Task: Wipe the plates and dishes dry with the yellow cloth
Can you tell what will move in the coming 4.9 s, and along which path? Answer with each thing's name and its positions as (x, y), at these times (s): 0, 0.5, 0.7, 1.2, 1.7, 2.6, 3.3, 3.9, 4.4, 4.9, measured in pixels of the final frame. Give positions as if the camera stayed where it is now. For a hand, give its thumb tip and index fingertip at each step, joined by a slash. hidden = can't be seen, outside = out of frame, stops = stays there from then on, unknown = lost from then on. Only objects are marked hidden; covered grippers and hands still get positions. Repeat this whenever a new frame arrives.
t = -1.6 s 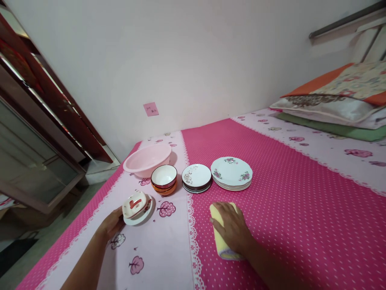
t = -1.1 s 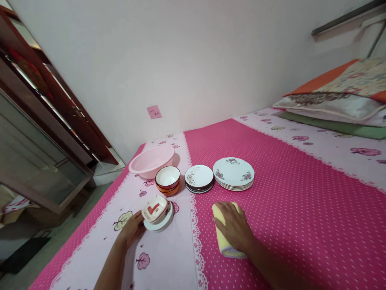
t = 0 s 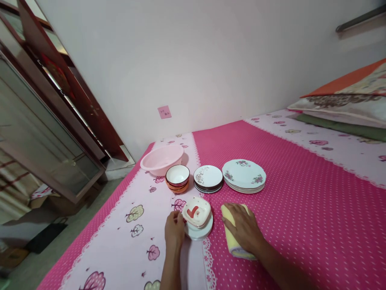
yellow cloth: (237, 232) (237, 232) (237, 232) (237, 232) (237, 232) (237, 232) (237, 232) (240, 225) (245, 212) (241, 218)
white square dish with red pattern: (196, 211) (197, 212) (197, 212) (197, 212) (192, 209) (220, 225) (221, 228) (205, 222) (214, 226) (222, 230)
pink square dish and white saucer stack: (198, 223) (187, 212) stops
left hand: (182, 213)/(181, 213) (177, 207)/(179, 206) (181, 206)/(182, 205) (187, 209)/(187, 209) (182, 204)/(181, 206) (207, 209)/(210, 216) (212, 230)/(216, 209) (185, 220)/(198, 211) (195, 217)/(206, 211) (203, 215)/(219, 211)
right hand: (226, 216)/(223, 205) (226, 216)/(224, 205) (226, 216)/(224, 205) (226, 216)/(224, 205) (226, 216)/(224, 205) (232, 215)/(224, 210) (226, 216)/(219, 210) (240, 250)/(228, 218) (244, 211)/(243, 198) (247, 231)/(241, 210)

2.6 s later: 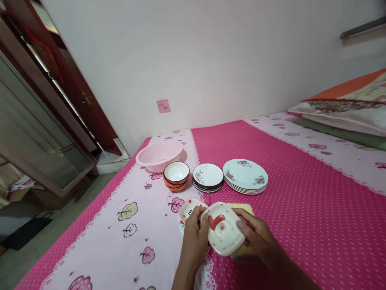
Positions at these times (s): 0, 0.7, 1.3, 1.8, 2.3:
yellow cloth: (244, 213) (244, 213) (239, 227) (247, 214) (248, 222)
white square dish with red pattern: (223, 228) (224, 232) (207, 225) (216, 229) (224, 233)
left hand: (210, 210)/(211, 218) (216, 235)/(219, 211) (185, 222)/(199, 212) (195, 218)/(208, 212) (205, 217)/(222, 212)
right hand: (236, 217)/(226, 212) (231, 219)/(221, 212) (238, 253)/(227, 219) (247, 214)/(245, 199) (255, 237)/(250, 214)

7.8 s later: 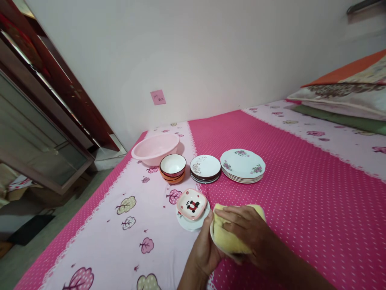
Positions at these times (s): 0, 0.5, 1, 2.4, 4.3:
yellow cloth: (233, 230) (231, 228) (235, 229) (262, 204) (248, 244)
white square dish with red pattern: (220, 235) (217, 235) (219, 222) (230, 228) (217, 216)
left hand: (211, 211)/(230, 213) (210, 210)/(226, 210) (223, 219)/(222, 203) (208, 208)/(242, 219) (224, 221)/(209, 196)
right hand: (236, 241)/(218, 225) (237, 238)/(218, 224) (240, 237)/(227, 229) (261, 203)/(258, 189) (239, 235)/(228, 228)

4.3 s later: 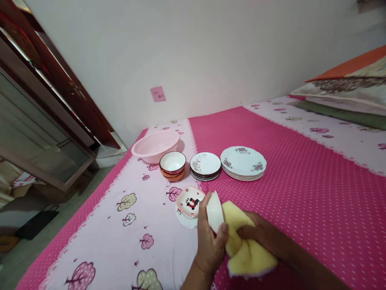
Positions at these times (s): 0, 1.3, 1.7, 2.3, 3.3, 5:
yellow cloth: (246, 242) (251, 214) (244, 228) (256, 214) (253, 211) (228, 250)
white square dish with red pattern: (215, 213) (233, 234) (235, 236) (238, 238) (238, 231) hidden
left hand: (223, 219)/(208, 193) (220, 207)/(245, 213) unknown
right hand: (238, 233)/(227, 225) (260, 221)/(249, 202) (258, 237)/(236, 222) (254, 215)/(243, 206) (244, 213)/(243, 201) (235, 261)/(221, 250)

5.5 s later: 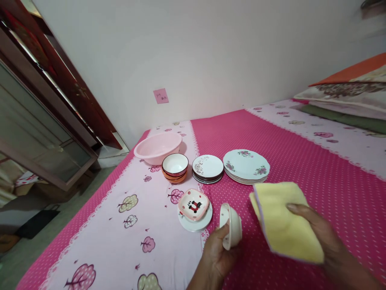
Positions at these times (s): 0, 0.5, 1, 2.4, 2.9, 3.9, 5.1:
yellow cloth: (242, 231) (251, 210) (251, 210) (243, 223) (243, 222) (253, 230) (263, 232)
white square dish with red pattern: (230, 226) (238, 233) (239, 227) (226, 227) (232, 237) (226, 227) (238, 233)

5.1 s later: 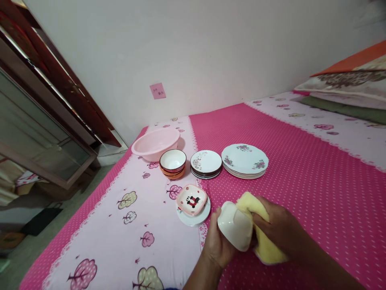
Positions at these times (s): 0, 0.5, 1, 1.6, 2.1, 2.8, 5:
yellow cloth: (260, 226) (242, 219) (248, 232) (268, 226) (259, 221) (247, 214) (257, 206)
white square dish with red pattern: (235, 226) (229, 224) (227, 211) (226, 218) (229, 222) (233, 228) (243, 228)
left hand: (219, 206)/(238, 208) (216, 202)/(238, 205) (218, 204)/(237, 210) (210, 201)/(230, 205) (213, 202)/(235, 209) (219, 204)/(237, 205) (246, 233)/(231, 203)
right hand: (254, 211)/(250, 207) (247, 225)/(233, 213) (234, 246)/(220, 243) (261, 237)/(245, 235) unknown

